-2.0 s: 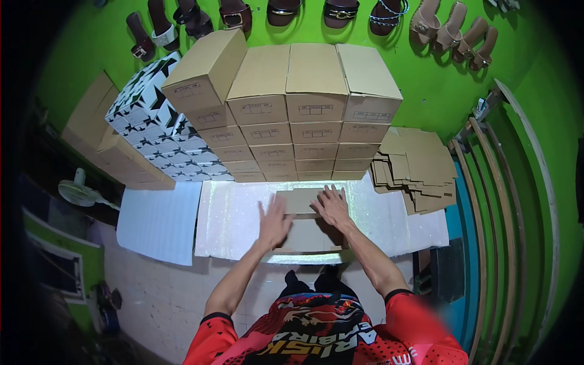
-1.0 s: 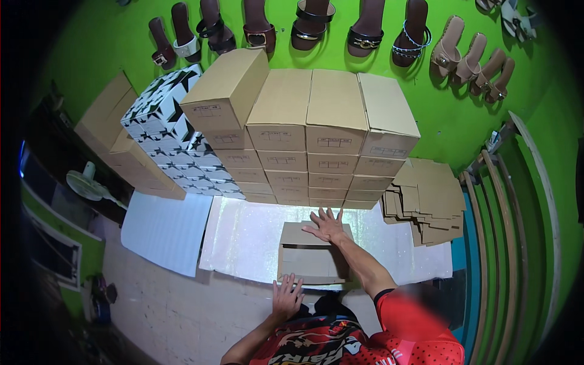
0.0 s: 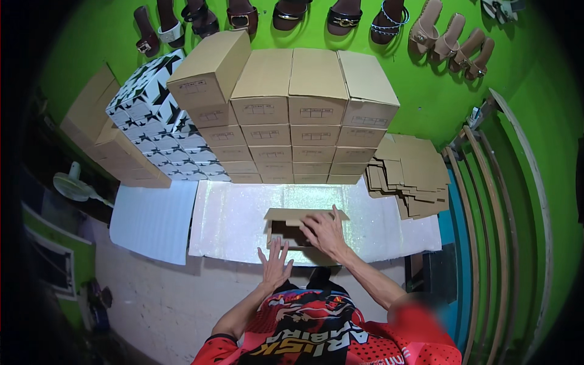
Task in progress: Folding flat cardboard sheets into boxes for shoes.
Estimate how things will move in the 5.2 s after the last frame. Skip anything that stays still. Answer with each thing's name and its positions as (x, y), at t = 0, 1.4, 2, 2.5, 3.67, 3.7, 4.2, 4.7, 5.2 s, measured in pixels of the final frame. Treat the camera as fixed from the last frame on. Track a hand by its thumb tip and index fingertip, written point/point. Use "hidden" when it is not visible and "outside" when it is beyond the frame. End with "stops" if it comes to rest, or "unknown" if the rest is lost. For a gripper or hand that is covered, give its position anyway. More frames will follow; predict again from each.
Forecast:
brown cardboard shoe box: (302, 233) (304, 228) (301, 223) (300, 228) (298, 189) (298, 188) (306, 210) (297, 219) (265, 77)
left hand: (292, 262)/(287, 242) (295, 251)/(295, 230) (290, 245)/(293, 228) (289, 241)/(286, 222) (295, 213)/(289, 166) (294, 212)/(288, 165) (286, 235)/(291, 196) (262, 277)/(268, 228) (238, 137)/(237, 92)
right hand: (303, 229)/(304, 219) (306, 253)/(308, 232) (312, 225)/(315, 203) (301, 273)/(307, 248) (299, 210)/(313, 168) (302, 214)/(317, 168) (318, 236)/(325, 198) (324, 278)/(341, 230) (290, 134)/(288, 87)

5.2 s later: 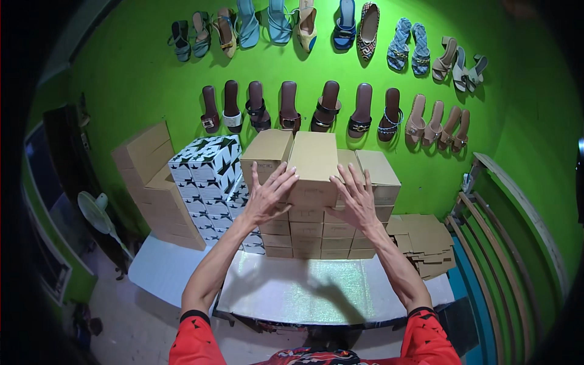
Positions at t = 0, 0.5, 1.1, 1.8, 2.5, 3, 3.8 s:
brown cardboard shoe box: (313, 169) (306, 160) stops
brown foldable cardboard shoe box blank: (422, 235) (422, 235) (422, 235) (422, 235) (422, 235) (416, 237) (414, 273)
left hand: (291, 209)/(297, 176) (287, 173)/(285, 154) (289, 174)/(291, 156) (291, 182)/(292, 161) (395, 275)/(399, 259) (397, 271)/(398, 256) (393, 278)/(392, 264)
right hand: (327, 209)/(330, 176) (316, 180)/(308, 159) (313, 178)/(301, 157) (312, 188)/(318, 164) (409, 257)/(416, 249) (408, 244)/(412, 235) (411, 285)/(417, 263)

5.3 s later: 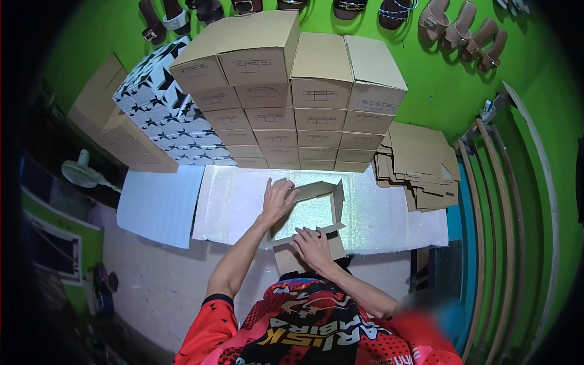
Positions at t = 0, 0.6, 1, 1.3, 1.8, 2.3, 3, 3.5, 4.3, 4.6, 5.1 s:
left hand: (298, 192)/(292, 189) (277, 196)/(275, 176) (288, 208)/(284, 191) (289, 220)/(281, 200) (289, 221)/(274, 200) (289, 232)/(275, 210) (287, 220)/(279, 200) (273, 207)/(271, 192) (285, 216)/(269, 195) (284, 218)/(269, 198) (288, 224)/(280, 203)
right hand: (292, 247)/(294, 238) (293, 251)/(298, 234) (292, 250)/(301, 237) (286, 240)/(291, 220) (312, 222)/(325, 200) (313, 206)/(323, 188) (310, 227)/(319, 207) (305, 251)/(300, 239) (301, 241)/(306, 219) (303, 243)/(314, 219) (310, 240)/(321, 219)

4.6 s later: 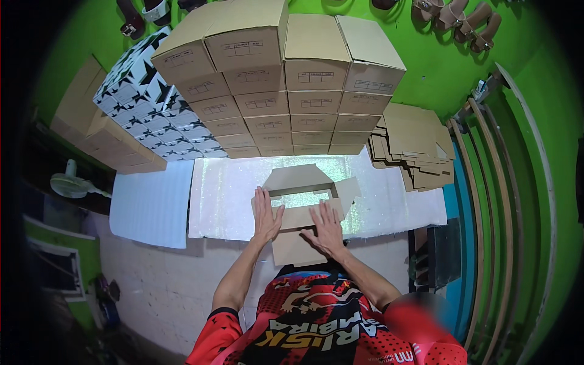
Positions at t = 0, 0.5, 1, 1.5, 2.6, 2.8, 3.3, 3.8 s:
left hand: (282, 207)/(265, 188) (286, 213)/(276, 192) (304, 229)/(297, 202) (305, 226)/(298, 202) (310, 226)/(303, 201) (311, 226)/(303, 200) (300, 223)/(297, 202) (266, 225)/(240, 210)
right hand: (303, 231)/(313, 205) (310, 227)/(320, 205) (317, 233)/(314, 213) (335, 230)/(351, 210) (310, 218)/(320, 195) (310, 221)/(319, 196) (309, 220)/(322, 193) (294, 231)/(296, 198)

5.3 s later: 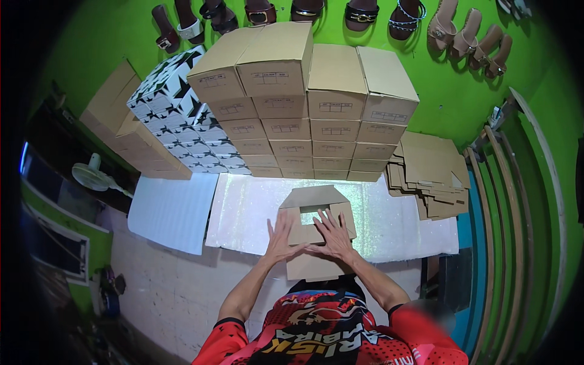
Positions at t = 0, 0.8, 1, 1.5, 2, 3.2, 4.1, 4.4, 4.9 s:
left hand: (308, 246)/(291, 215) (303, 234)/(283, 211) (299, 232)/(278, 213) (305, 241)/(305, 222) (305, 241)/(307, 223) (304, 253)/(299, 211) (307, 241)/(304, 213) (308, 234)/(304, 213) (284, 236)/(272, 218)
right hand: (309, 247)/(317, 217) (303, 204)/(316, 177) (304, 215)/(315, 191) (322, 227)/(321, 215) (322, 222)/(325, 204) (303, 245)/(314, 225) (316, 241)/(318, 214) (311, 234)/(316, 214) (351, 229)/(362, 213)

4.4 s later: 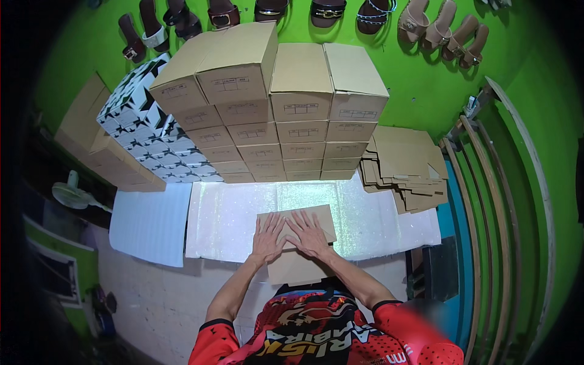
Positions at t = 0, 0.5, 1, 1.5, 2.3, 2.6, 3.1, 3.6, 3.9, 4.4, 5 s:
brown foldable cardboard shoe box blank: (296, 235) (296, 236) (297, 236) (295, 233) (291, 218) (300, 215) (296, 220) (300, 231) (297, 224) (295, 218) (296, 218)
left hand: (284, 239)/(277, 218) (260, 244)/(247, 226) (285, 253)/(279, 210) (281, 235)/(272, 207) (280, 225)/(272, 209) (290, 227)/(282, 208) (281, 228)/(272, 203) (281, 253)/(277, 240) (283, 263)/(281, 251) (278, 239)/(264, 220) (277, 231)/(261, 213)
right hand: (287, 239)/(289, 218) (327, 230)/(336, 213) (301, 237)/(304, 205) (302, 229)/(305, 202) (292, 229)/(298, 208) (286, 230)/(292, 207) (313, 219)/(315, 194) (317, 248)/(320, 237) (314, 258)/(318, 246) (307, 246)/(316, 223) (306, 232)/(319, 209)

